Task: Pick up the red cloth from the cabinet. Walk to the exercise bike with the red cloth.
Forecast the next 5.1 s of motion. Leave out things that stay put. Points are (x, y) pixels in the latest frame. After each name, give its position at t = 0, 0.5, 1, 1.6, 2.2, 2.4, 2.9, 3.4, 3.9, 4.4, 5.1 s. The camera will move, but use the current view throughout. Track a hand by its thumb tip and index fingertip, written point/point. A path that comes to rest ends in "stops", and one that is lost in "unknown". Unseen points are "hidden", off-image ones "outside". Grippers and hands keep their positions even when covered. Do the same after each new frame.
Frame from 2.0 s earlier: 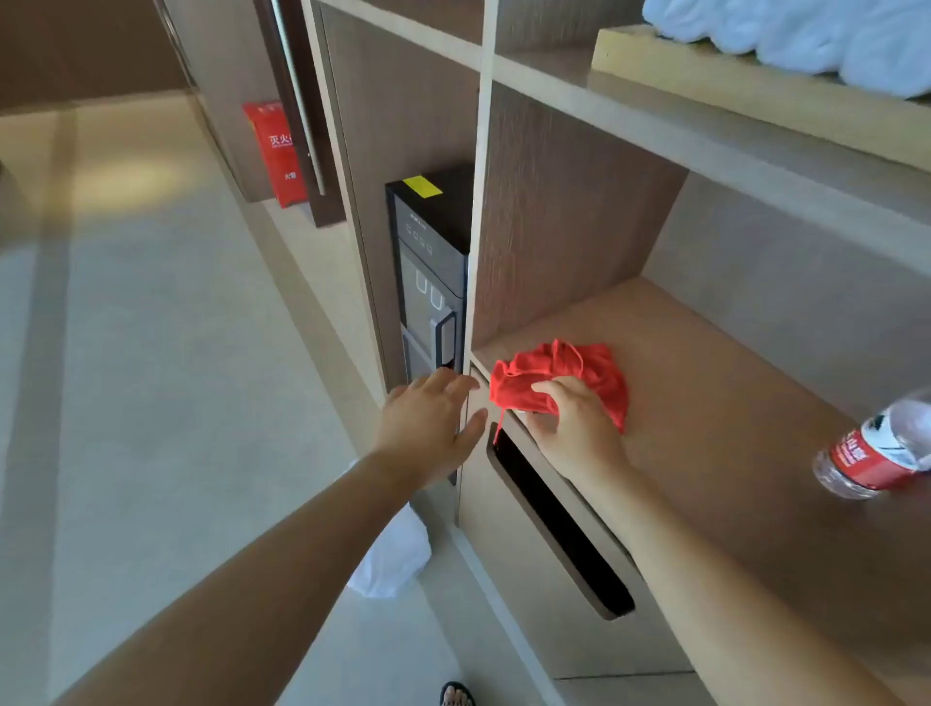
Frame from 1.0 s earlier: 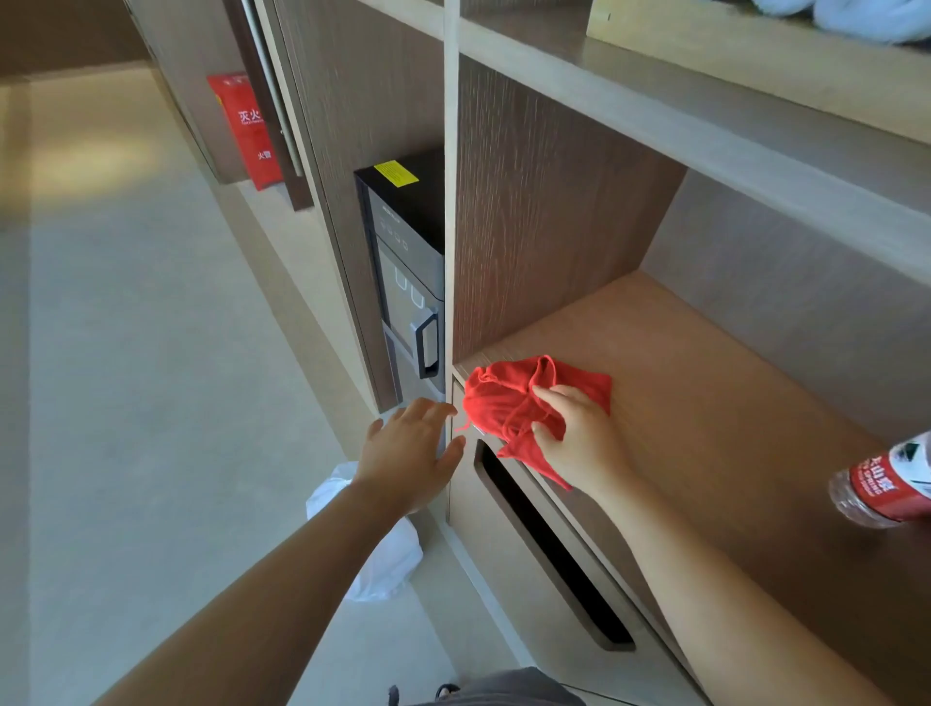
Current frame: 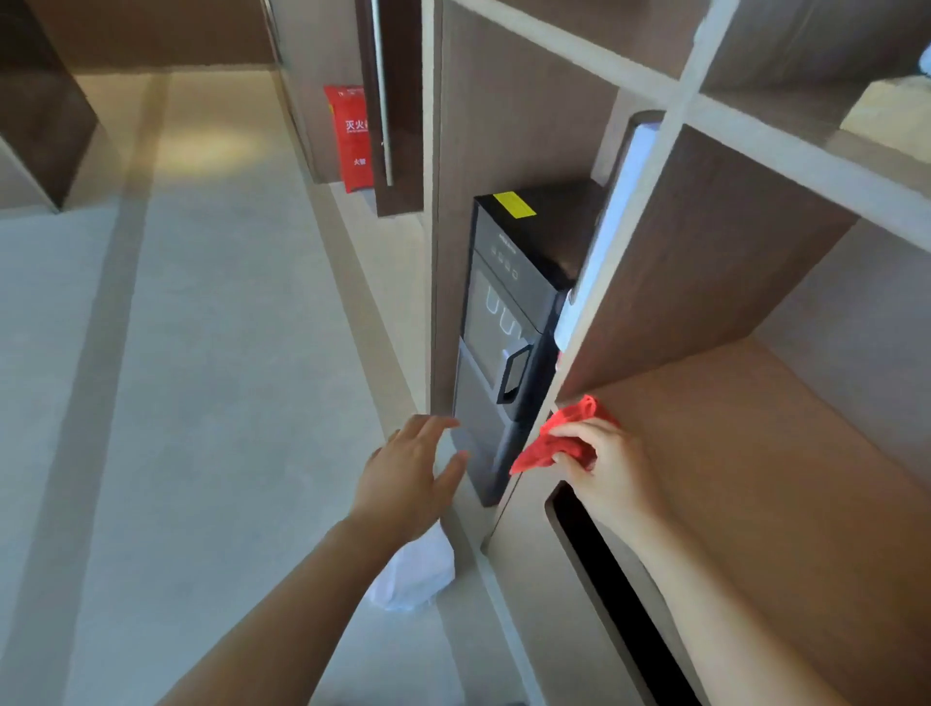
red cloth: (563, 437) (154, 496) outside outside outside outside outside outside outside outside outside
left hand: (465, 448)/(459, 417) (49, 503)/(63, 484) outside outside outside outside outside outside outside outside outside
right hand: (560, 456)/(548, 436) (172, 468)/(158, 458) outside outside outside outside outside outside outside outside outside

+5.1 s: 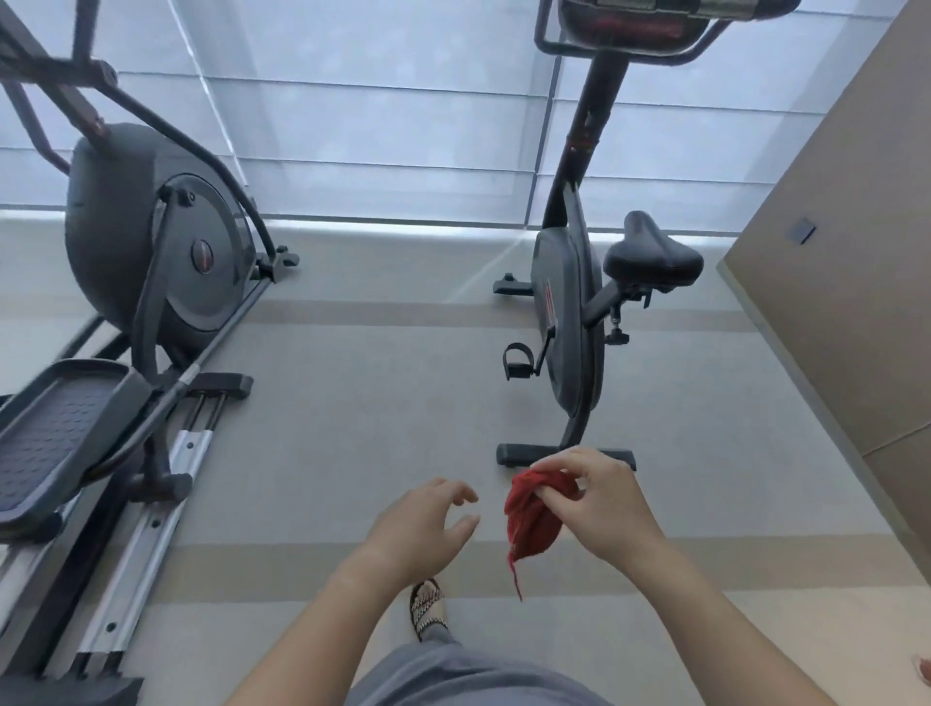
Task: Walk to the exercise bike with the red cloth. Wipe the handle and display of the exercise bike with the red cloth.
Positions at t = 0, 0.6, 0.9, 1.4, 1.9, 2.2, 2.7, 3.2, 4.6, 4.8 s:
red cloth: (535, 511) (431, 292) (423, 200) (424, 124) (457, 65) (481, 52) outside outside outside outside
left hand: (477, 510)/(479, 493) (390, 287)/(392, 283) (381, 198)/(383, 198) (406, 114)/(412, 114) (450, 51)/(460, 50) (484, 29)/(496, 29) outside outside outside outside
right hand: (537, 490)/(527, 478) (435, 277)/(426, 269) (425, 200)/(416, 191) (431, 117)/(425, 106) (467, 62)/(465, 50) (496, 43)/(493, 30) outside outside outside outside

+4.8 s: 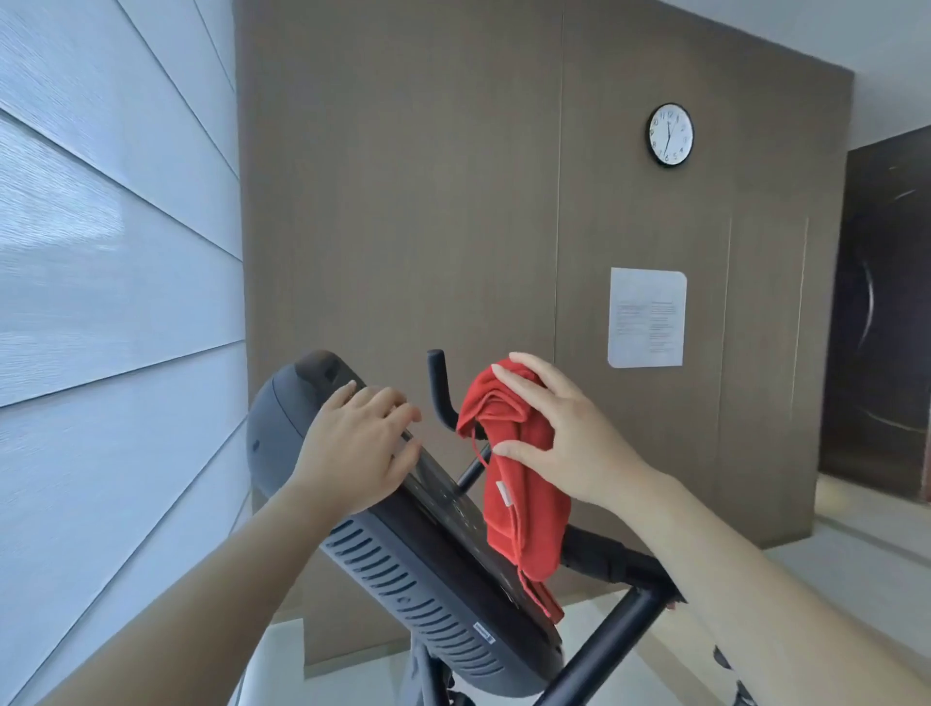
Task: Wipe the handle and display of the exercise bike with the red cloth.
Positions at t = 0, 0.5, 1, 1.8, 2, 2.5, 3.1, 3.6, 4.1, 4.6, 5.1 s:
red cloth: (519, 469) (509, 475) (506, 484) (505, 489) (513, 492) (496, 453) (501, 499) (506, 507) (514, 512) (502, 430) (499, 454)
left hand: (417, 437)/(410, 428) (410, 443)/(387, 459) (407, 437)/(387, 458) (407, 440)/(378, 466) (404, 437)/(376, 469) (398, 445)/(374, 473) (381, 438)/(360, 461) stops
right hand: (493, 443)/(489, 364) (487, 428)/(490, 361) (490, 441)/(507, 364) (491, 435)/(523, 370) (504, 460)/(518, 408) (473, 389)/(465, 363) (477, 423)/(477, 371) (494, 436)/(490, 385) (530, 486)/(496, 418) (502, 360)/(483, 335) (488, 429)/(486, 381)

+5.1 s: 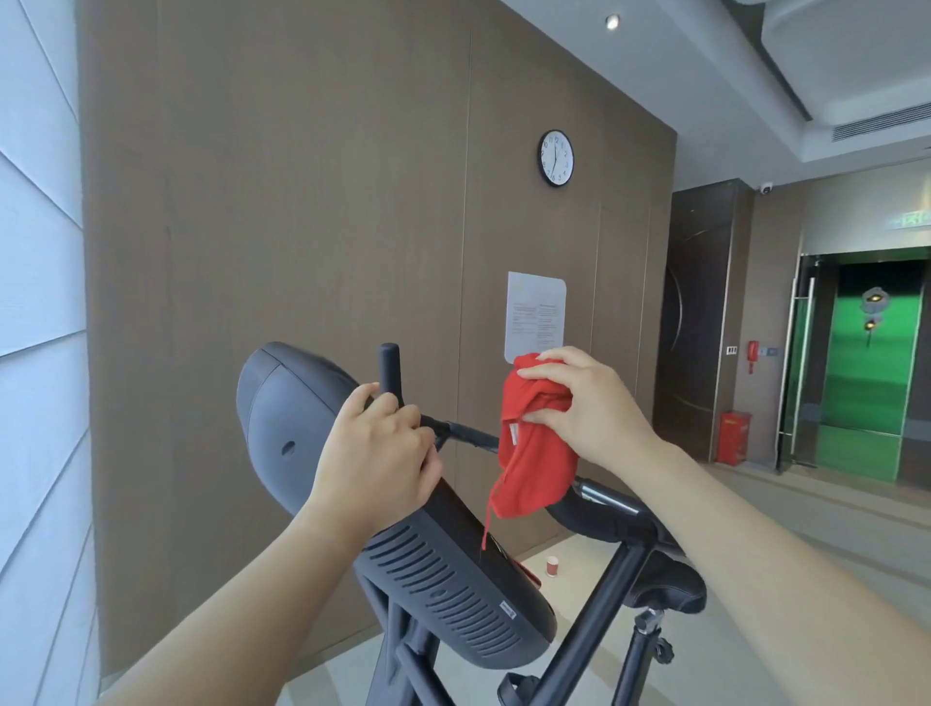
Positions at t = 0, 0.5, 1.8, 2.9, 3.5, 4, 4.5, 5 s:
red cloth: (535, 440) (532, 440) (552, 467) (580, 450) (556, 302) (543, 377) (539, 384) (509, 399)
left hand: (427, 438)/(405, 461) (427, 438)/(403, 461) (454, 474)/(434, 498) (460, 471)/(433, 496) (437, 456)/(409, 471) (443, 460)/(412, 475) (438, 468)/(411, 474) (437, 469)/(406, 477)
right hand: (523, 417)/(517, 372) (537, 421)/(526, 383) (542, 433)/(542, 420) (564, 401)/(569, 395) (553, 252)/(563, 244) (536, 361)/(522, 363) (531, 395)/(530, 340) (514, 404)/(500, 383)

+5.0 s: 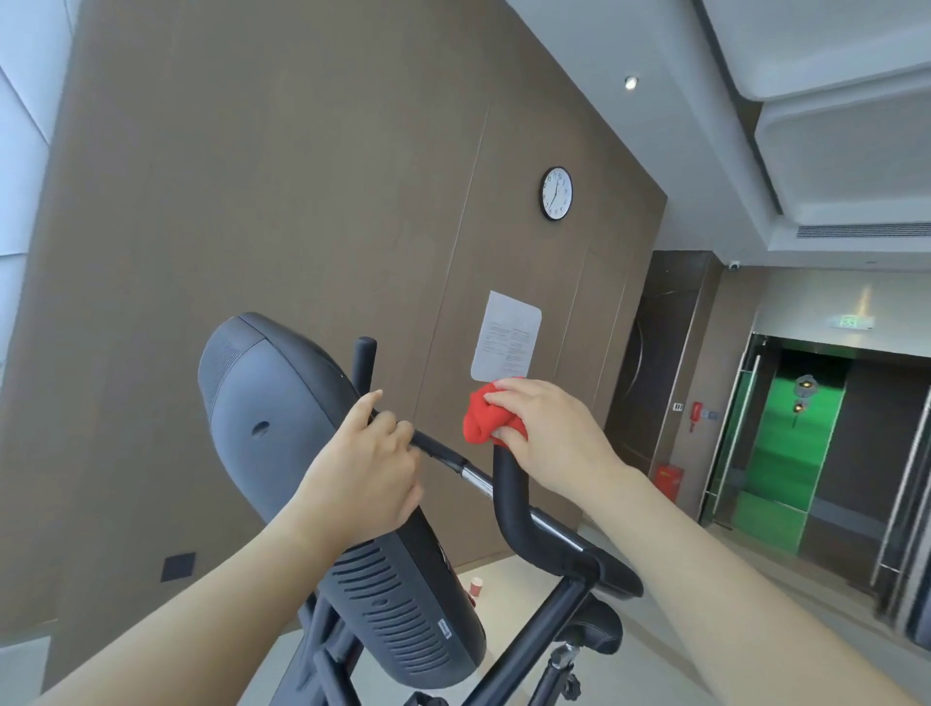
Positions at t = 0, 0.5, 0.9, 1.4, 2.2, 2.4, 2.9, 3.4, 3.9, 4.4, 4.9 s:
red cloth: (490, 416) (546, 487) (543, 521) (543, 526) (548, 528) (557, 544) (553, 544) (550, 557) (578, 571) (604, 570) (595, 568)
left hand: (406, 473)/(374, 475) (407, 472)/(376, 478) (411, 457)/(379, 471) (512, 416)/(506, 403) (528, 436)/(528, 392) (523, 435)/(527, 393) (537, 436)/(528, 393) (531, 437)/(528, 394) (566, 490)/(578, 436) (633, 550)/(601, 539) (609, 551)/(588, 548)
right hand: (495, 422)/(484, 398) (533, 489)/(530, 461) (528, 514)/(519, 485) (544, 528)/(528, 508) (545, 511)/(521, 491) (557, 520)/(531, 484) (563, 538)/(531, 521) (557, 537)/(560, 495) (576, 561)/(564, 523) (611, 542)/(585, 535) (606, 546)/(582, 561)

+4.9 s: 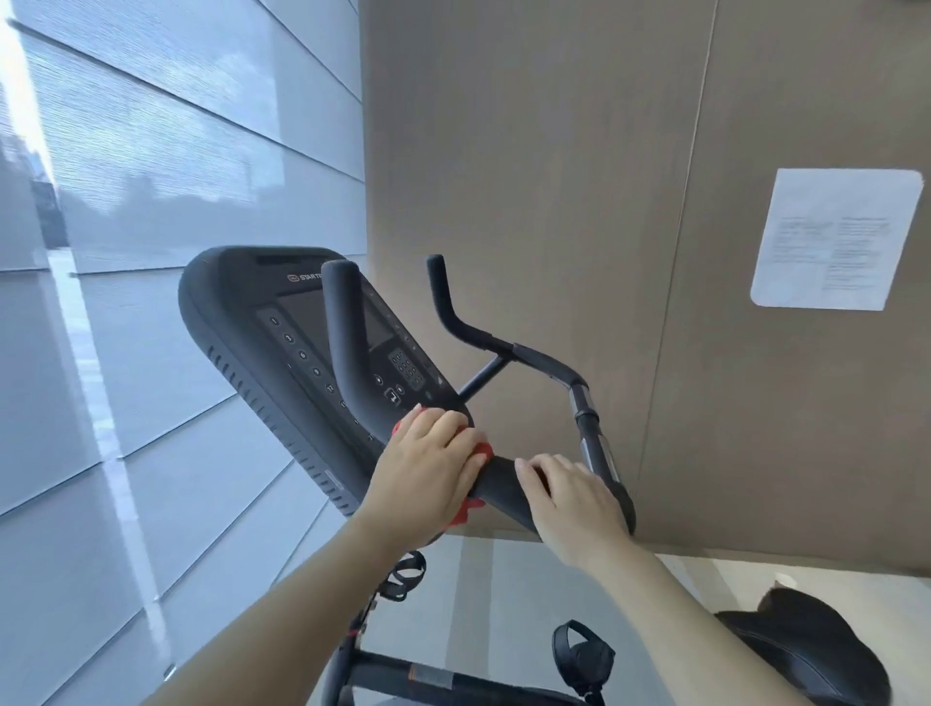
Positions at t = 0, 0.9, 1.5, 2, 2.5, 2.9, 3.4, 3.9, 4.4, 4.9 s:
red cloth: (458, 469) (458, 489) (402, 426) (289, 350) (325, 326) (334, 344) (341, 377) (346, 408) (381, 463) (407, 463)
left hand: (480, 454)/(480, 451) (475, 462)/(480, 420) (406, 372)/(397, 349) (270, 294)/(262, 270) (322, 291)/(313, 254) (335, 310)/(318, 258) (332, 338)/(314, 294) (339, 374)/(330, 335) (371, 425)/(343, 383) (397, 432)/(388, 401)
right hand: (527, 461)/(522, 479) (538, 465)/(525, 470) (529, 463)/(517, 467) (442, 415)/(436, 405) (439, 415)/(440, 410) (428, 419)/(433, 409) (438, 414)/(441, 424) (439, 409)/(441, 432) (496, 403)/(469, 409) (548, 432)/(519, 441)

